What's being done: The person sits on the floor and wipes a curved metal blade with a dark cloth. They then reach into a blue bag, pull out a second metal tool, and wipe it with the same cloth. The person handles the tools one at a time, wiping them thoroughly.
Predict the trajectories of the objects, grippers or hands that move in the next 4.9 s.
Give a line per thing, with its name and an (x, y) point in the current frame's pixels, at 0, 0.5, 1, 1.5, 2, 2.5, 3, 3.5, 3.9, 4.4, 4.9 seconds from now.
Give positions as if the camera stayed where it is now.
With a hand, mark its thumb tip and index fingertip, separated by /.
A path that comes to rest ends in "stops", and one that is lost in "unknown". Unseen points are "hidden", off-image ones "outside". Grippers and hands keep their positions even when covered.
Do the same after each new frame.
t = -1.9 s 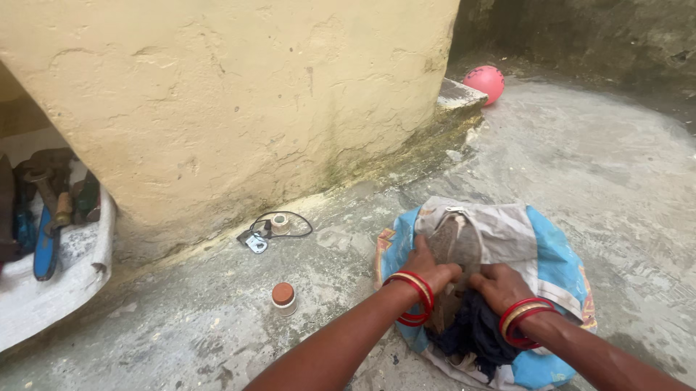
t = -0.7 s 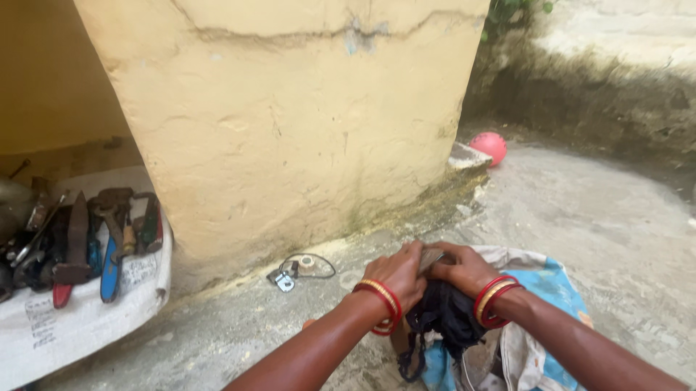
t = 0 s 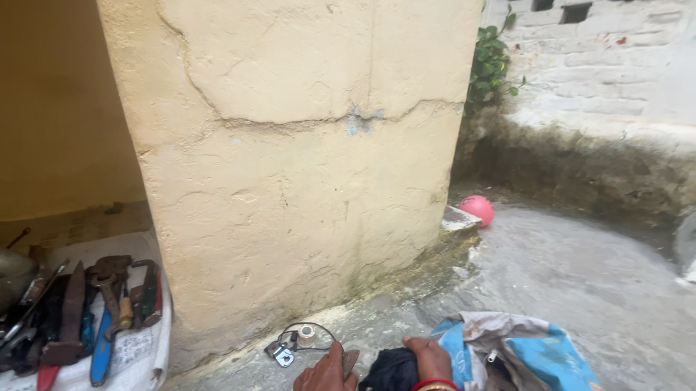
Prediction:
curved metal blade: (348, 364) outside outside outside outside outside outside outside outside stops
dark cloth: (391, 371) outside outside outside outside outside outside outside outside outside outside
left hand: (351, 374)/(334, 346) (349, 354)/(341, 359) outside outside outside outside outside outside outside outside outside
right hand: (405, 341)/(408, 344) outside/(352, 380) outside outside outside outside outside outside outside outside outside

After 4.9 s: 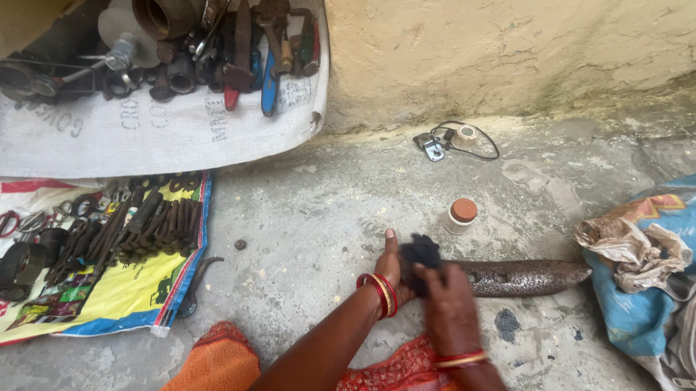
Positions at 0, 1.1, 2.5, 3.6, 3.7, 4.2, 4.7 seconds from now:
curved metal blade: (495, 278) (505, 275) (494, 272) (501, 273) (494, 274) (492, 269) (475, 263)
dark cloth: (419, 261) (565, 267) (503, 258) (545, 249) (526, 253) (533, 289) (615, 290)
left hand: (385, 232)/(428, 251) (441, 247)/(439, 238) (453, 285)/(448, 248) (452, 288)/(443, 251) (451, 289)/(441, 250) (437, 299)/(433, 251) (460, 276)/(440, 279)
right hand: (433, 292)/(425, 263) (581, 284)/(589, 254) (493, 291)/(488, 262) (555, 281)/(549, 252) (517, 280)/(513, 256) (561, 286)/(559, 275) (655, 286)/(667, 273)

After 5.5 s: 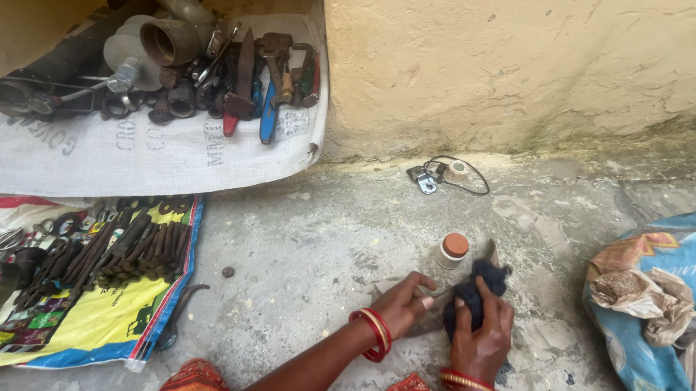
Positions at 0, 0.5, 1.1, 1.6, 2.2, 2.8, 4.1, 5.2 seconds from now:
curved metal blade: (444, 304) (454, 289) (451, 287) (457, 280) (462, 286) (449, 282) (446, 277) (445, 277)
dark cloth: (474, 295) (477, 283) (476, 274) (493, 258) (496, 268) (447, 292) (474, 258) (500, 296)
left hand: (428, 298)/(428, 295) (458, 282)/(434, 298) (451, 266)/(434, 289) (448, 265)/(438, 285) (457, 264)/(439, 298) (447, 260)/(429, 294) (442, 253)/(425, 286) (442, 261)/(428, 282)
right hand: (461, 303)/(479, 282) (476, 292)/(487, 269) (477, 273)/(481, 254) (492, 246)/(496, 235) (498, 258)/(500, 243) (450, 293)/(455, 274) (481, 264)/(474, 246) (525, 284)/(520, 278)

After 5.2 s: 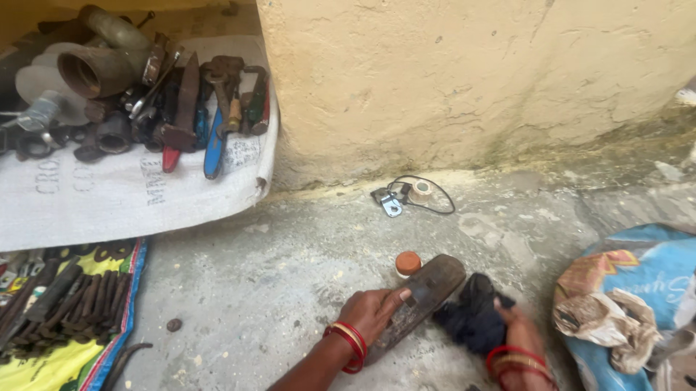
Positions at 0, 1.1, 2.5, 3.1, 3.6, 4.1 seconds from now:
curved metal blade: (413, 306) (447, 276) (370, 306) (349, 284) (358, 295) (376, 304)
dark cloth: (473, 315) (482, 285) (412, 324) (358, 286) (383, 304) hidden
left hand: (409, 291)/(396, 312) (431, 171)/(461, 186) (276, 226)/(313, 225) (289, 220)/(321, 231) (291, 216)/(314, 242) (314, 220)/(316, 228)
right hand: (496, 302)/(492, 294) (470, 265)/(470, 234) (403, 326)/(407, 298) (373, 294)/(374, 268) (380, 301)/(380, 279) (407, 335)/(414, 305)

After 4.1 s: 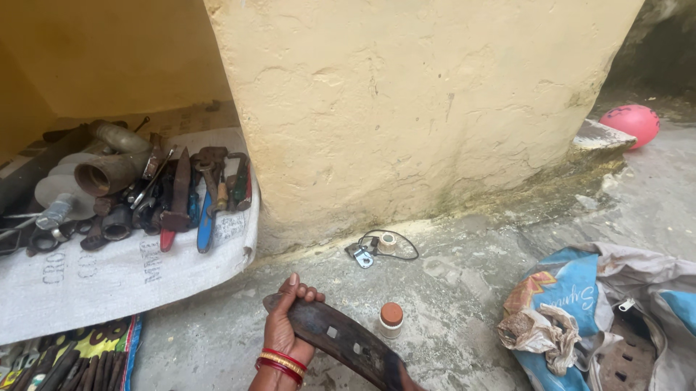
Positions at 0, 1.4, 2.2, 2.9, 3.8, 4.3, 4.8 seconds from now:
curved metal blade: (348, 341) (355, 336) (357, 336) (352, 330) (362, 288) (327, 302) (347, 292)
dark cloth: hidden outside outside (423, 354) (375, 287) (360, 302) (338, 279)
left hand: (293, 277)/(295, 284) (279, 269)/(310, 281) (283, 268)/(310, 280) (286, 266)/(314, 280) (346, 258)/(370, 260) (284, 271)/(337, 272) (320, 262)/(363, 259)
right hand: (388, 375)/(390, 346) outside/(406, 370) outside/(408, 372) (440, 350)/(429, 329) (369, 299)/(382, 280) (362, 315)/(367, 294) (342, 293)/(340, 269)

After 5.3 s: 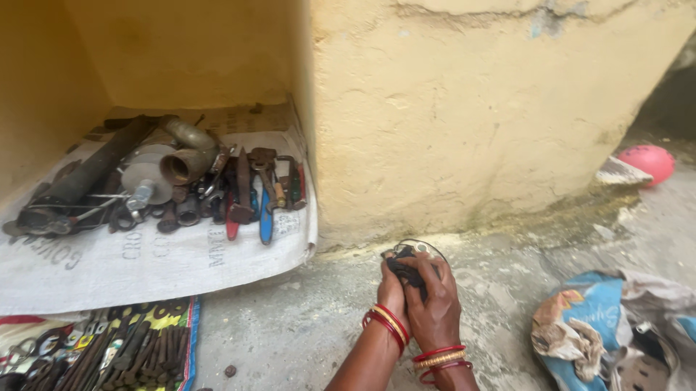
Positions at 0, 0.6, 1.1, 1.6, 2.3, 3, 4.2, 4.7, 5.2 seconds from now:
curved metal blade: hidden hidden (413, 319) (414, 315) (424, 315) (413, 287) (416, 332) hidden hidden
dark cloth: (407, 272) (408, 290) (452, 354) (446, 354) (451, 356) (435, 322) (424, 343) stops
left hand: (386, 257)/(425, 254) (372, 265)/(405, 272) (385, 268)/(400, 276) (403, 275)/(413, 276) (418, 277)/(427, 279) (439, 272)/(428, 273) (440, 261)/(434, 268) (455, 273)/(442, 274) (458, 272)/(444, 275)
right hand: (409, 281)/(406, 260) (412, 303)/(414, 283) (449, 351)/(456, 338) (445, 358)/(456, 347) (452, 358)/(467, 351) (456, 308)/(451, 298) (411, 341)/(423, 313) (433, 310)/(437, 291) (433, 318)/(426, 300)

